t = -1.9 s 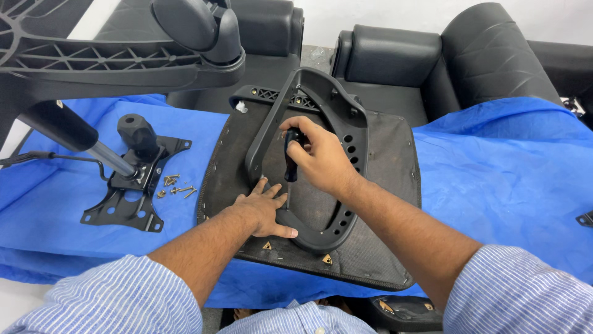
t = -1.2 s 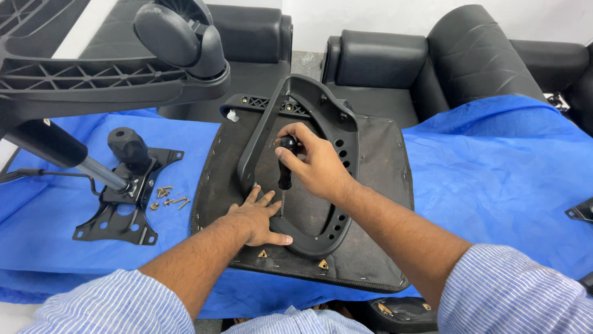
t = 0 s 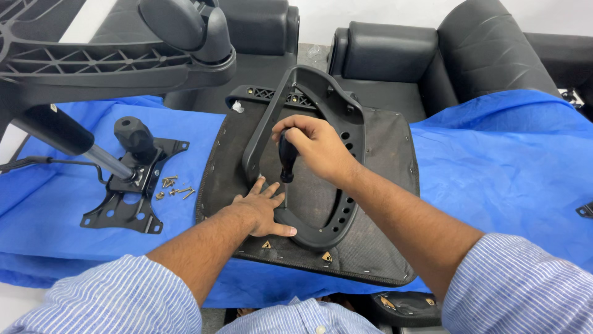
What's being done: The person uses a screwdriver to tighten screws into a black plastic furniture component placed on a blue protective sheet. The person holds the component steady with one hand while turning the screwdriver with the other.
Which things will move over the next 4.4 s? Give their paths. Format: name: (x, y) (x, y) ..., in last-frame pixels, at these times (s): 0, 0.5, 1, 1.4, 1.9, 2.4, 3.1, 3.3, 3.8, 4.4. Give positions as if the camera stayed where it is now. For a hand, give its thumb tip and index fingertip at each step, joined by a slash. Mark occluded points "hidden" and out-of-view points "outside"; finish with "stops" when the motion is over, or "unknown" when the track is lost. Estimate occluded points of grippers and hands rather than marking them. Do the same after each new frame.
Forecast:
right hand: (287, 131)/(274, 133) (287, 129)/(281, 129) (306, 126)/(290, 134) (295, 127)/(282, 136) (297, 123)/(289, 135) (302, 120)/(287, 137) (299, 121)/(288, 137) stops

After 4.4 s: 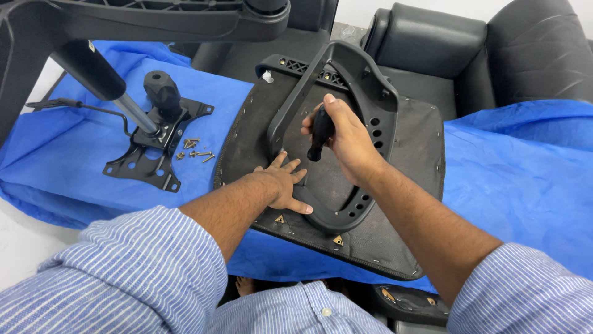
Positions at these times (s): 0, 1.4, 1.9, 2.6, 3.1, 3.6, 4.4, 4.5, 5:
right hand: (331, 97)/(314, 116) (324, 110)/(314, 112) (323, 103)/(311, 111) (333, 108)/(316, 110) (330, 111)/(315, 122) (322, 113)/(328, 119) (335, 106)/(318, 118) (333, 107)/(316, 117) (335, 104)/(320, 113)

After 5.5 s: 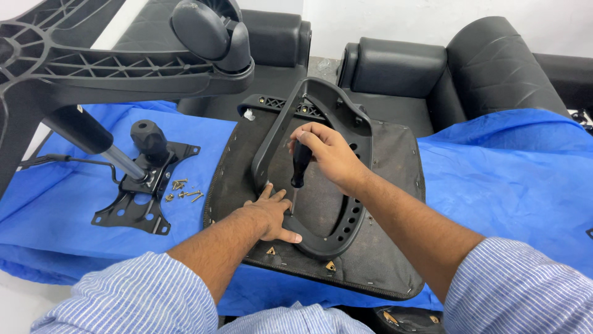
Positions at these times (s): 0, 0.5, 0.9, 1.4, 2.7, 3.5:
right hand: (302, 133)/(292, 140) (293, 138)/(288, 147) (287, 142)/(296, 152) (296, 167)/(294, 160) (303, 167)/(301, 153) (302, 172)/(299, 160)

